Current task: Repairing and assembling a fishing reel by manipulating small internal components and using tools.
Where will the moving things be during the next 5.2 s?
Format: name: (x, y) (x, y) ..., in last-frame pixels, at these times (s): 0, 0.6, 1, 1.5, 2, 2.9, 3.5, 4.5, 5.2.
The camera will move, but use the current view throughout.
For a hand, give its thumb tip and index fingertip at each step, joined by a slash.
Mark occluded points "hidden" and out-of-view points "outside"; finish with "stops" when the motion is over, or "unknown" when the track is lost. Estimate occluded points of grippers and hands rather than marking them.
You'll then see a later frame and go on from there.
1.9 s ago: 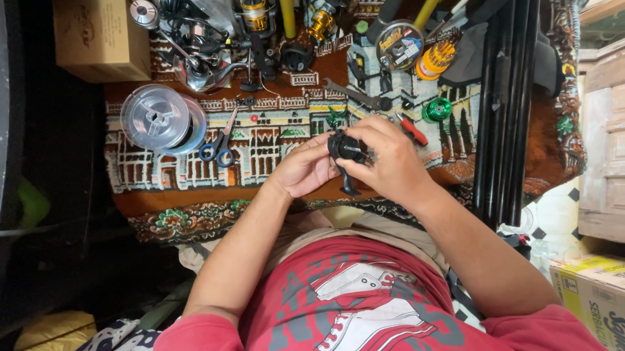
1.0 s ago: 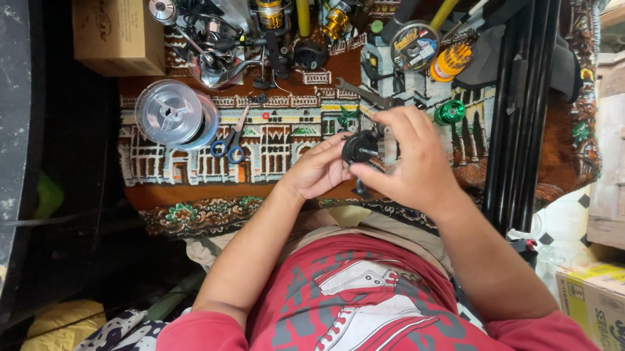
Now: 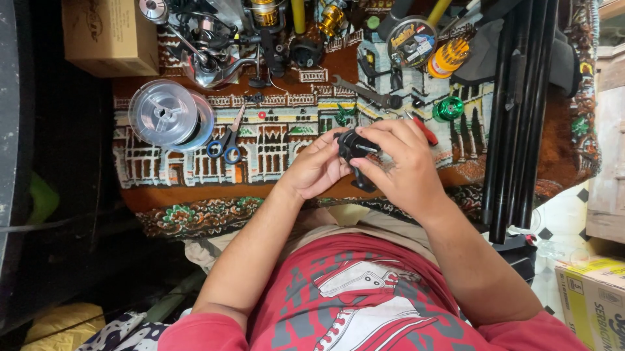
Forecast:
black fishing reel body: (345, 150) (347, 152) (359, 152) (381, 167) (395, 186) (397, 189) (404, 185) (395, 185) (362, 160)
black reel rotor: (358, 145) (360, 149) (387, 153) (409, 163) (422, 184) (429, 185) (432, 176) (431, 180) (425, 181)
left hand: (337, 140)/(349, 131) (341, 141)/(351, 132) (370, 162)/(369, 144) (389, 172)/(394, 159) (398, 195)/(404, 183) (401, 204)/(409, 186) (406, 203)/(417, 178) (400, 200)/(409, 176) (358, 162)/(366, 146)
right hand: (350, 160)/(356, 132) (351, 159)/(356, 133) (381, 165)/(382, 135) (397, 175)/(400, 143) (411, 191)/(418, 163) (422, 199)/(421, 157) (425, 193)/(423, 153) (423, 199)/(424, 157) (415, 197)/(427, 157)

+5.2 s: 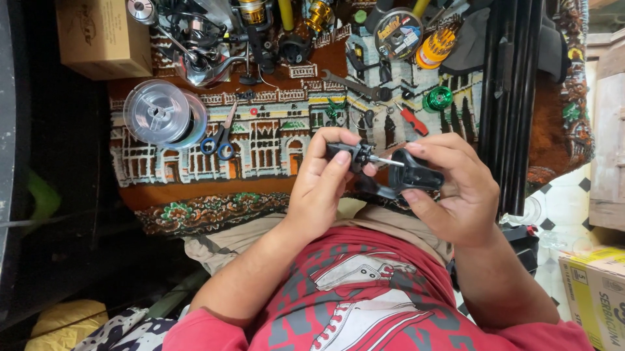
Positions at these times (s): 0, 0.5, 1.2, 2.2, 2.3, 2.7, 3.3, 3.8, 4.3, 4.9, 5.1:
black fishing reel body: (350, 153) (337, 160) (333, 157) (355, 179) (356, 179) (362, 182) (368, 175) (346, 145) (339, 127) stops
black reel rotor: (414, 174) (399, 184) (403, 177) (396, 172) (397, 172) (402, 173) (404, 165) (384, 141) (355, 128) (354, 132) (354, 133)
left hand: (345, 155)/(354, 139) (334, 154)/(337, 147) (335, 167)/(335, 138) (368, 188)/(365, 163) (370, 189)/(367, 162) (377, 193)/(376, 166) (376, 187)/(379, 164) (356, 149)/(360, 131) (336, 129)/(347, 114) stops
right hand: (405, 190)/(415, 149) (391, 200)/(396, 160) (397, 192)/(411, 155) (389, 187)/(395, 150) (390, 187)/(397, 151) (398, 190)/(402, 151) (402, 183)/(405, 145) (374, 153)/(382, 122) (339, 136)/(353, 112) stops

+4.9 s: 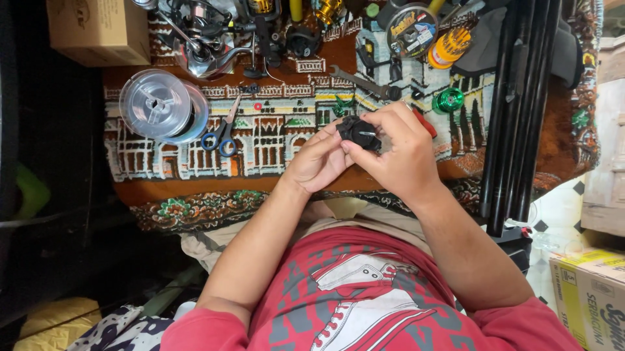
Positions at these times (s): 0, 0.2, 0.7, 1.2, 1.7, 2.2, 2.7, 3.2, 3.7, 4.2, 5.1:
black fishing reel body: (345, 130) (344, 130) (344, 130) (344, 129) (345, 129) (344, 133) (348, 147) (344, 153) (341, 152) (343, 149) (347, 144)
black reel rotor: (362, 134) (362, 134) (362, 134) (359, 132) (363, 133) (360, 135) (359, 139) (358, 148) (356, 152) (359, 142) (358, 135)
left hand: (340, 132)/(354, 117) (340, 132)/(354, 115) (341, 133)/(355, 118) (340, 132)/(355, 115) (341, 132)/(354, 117) (340, 133)/(354, 117) (340, 132)/(356, 120) (339, 131)/(348, 135) (339, 130)/(342, 146) (341, 127)/(352, 137) (342, 125)/(353, 117)
right hand: (346, 136)/(361, 119) (346, 138)/(359, 117) (347, 139)/(357, 117) (341, 134)/(364, 121) (345, 138)/(356, 117) (349, 143)/(352, 118) (353, 151)/(348, 124) (368, 156)/(345, 138) (371, 154)/(342, 143) (373, 150)/(348, 132) (356, 157)/(370, 130)

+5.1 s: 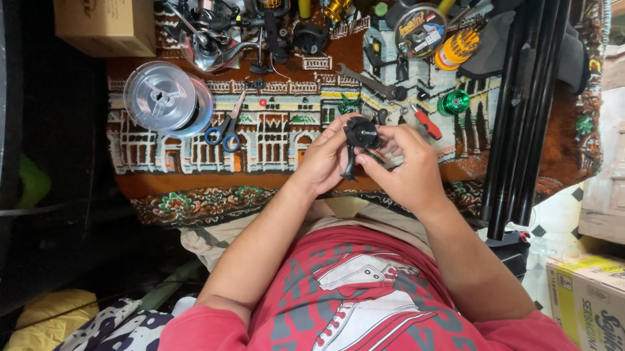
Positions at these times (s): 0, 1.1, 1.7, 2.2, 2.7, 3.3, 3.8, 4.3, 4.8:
black fishing reel body: (352, 142) (347, 150) (340, 150) stops
black reel rotor: (363, 134) (361, 144) (351, 144) (353, 144) (354, 137) (352, 140) stops
left hand: (347, 123)/(358, 116) (345, 124)/(355, 126) (342, 126)/(346, 128) (345, 126)/(351, 125) (339, 121)/(350, 122) (341, 122)/(355, 128) (341, 122)/(353, 130) (339, 118)/(355, 125) (340, 119)/(354, 130)
right hand: (360, 156)/(376, 129) (346, 172)/(357, 127) (354, 165)/(361, 156) (352, 163)/(368, 128) (349, 184)/(355, 161) (352, 176)/(360, 120) (347, 179)/(354, 117) (355, 178)/(366, 126) (367, 172)/(374, 168)

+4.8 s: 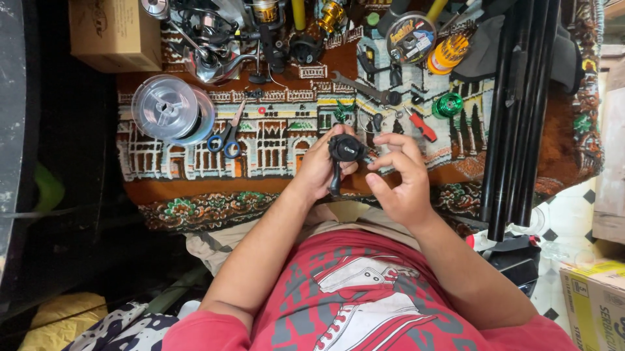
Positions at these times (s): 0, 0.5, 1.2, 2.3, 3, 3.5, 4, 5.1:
black fishing reel body: (338, 155) (338, 154) (340, 156) (339, 147) (348, 143) (345, 158) (402, 120) (388, 115)
black reel rotor: (349, 148) (349, 145) (351, 147) (348, 137) (348, 132) (345, 148) (406, 109) (402, 100)
left hand: (337, 124)/(350, 135) (329, 124)/(340, 131) (334, 127)/(344, 130) (326, 124)/(339, 130) (326, 125)/(348, 124) (335, 128)/(355, 144) (365, 114)/(360, 107) (350, 134)/(347, 119)
right hand: (363, 175)/(371, 171) (356, 164)/(364, 135) (339, 186)/(345, 120) (349, 185)/(339, 192) (364, 172)/(369, 188) (351, 186)/(369, 206) (391, 145)/(404, 170) (428, 137)/(422, 154)

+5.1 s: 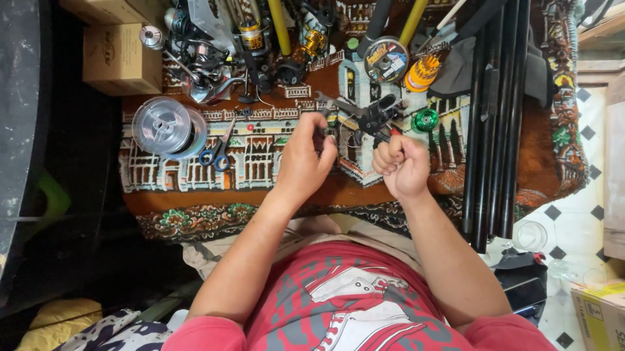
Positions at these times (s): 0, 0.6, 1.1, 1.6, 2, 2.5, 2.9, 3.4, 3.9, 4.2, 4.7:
black fishing reel body: (370, 124) (365, 124) (365, 126) (355, 131) (369, 123) (368, 130) (369, 131) (384, 121) (380, 120) (382, 125) (385, 123)
black reel rotor: (383, 109) (375, 110) (373, 112) (363, 118) (378, 108) (373, 118) (372, 118) (392, 109) (387, 109) (390, 113) (394, 111)
black reel crank handle: (321, 137) (342, 147) (339, 146) (332, 149) (335, 141) (333, 137) (334, 137) (349, 139) (353, 142) (348, 135) (360, 139)
left hand: (330, 140)/(326, 126) (346, 149)/(352, 134) (346, 145)/(351, 131) (341, 147)/(343, 135) (339, 158)/(334, 162) (326, 135)/(317, 138) (322, 134)/(312, 139) (336, 154)/(331, 168) (346, 164)/(340, 172) (331, 138)/(327, 148) (351, 161)/(340, 165)
right hand: (407, 143)/(404, 160) (399, 144)/(400, 161) (393, 142)/(400, 161) (360, 152)/(374, 181) (372, 140)/(380, 174) (372, 150)/(382, 183) (373, 154)/(386, 185) (390, 141)/(402, 173) (382, 140)/(389, 174) (386, 146)/(393, 182) (388, 142)/(392, 176)

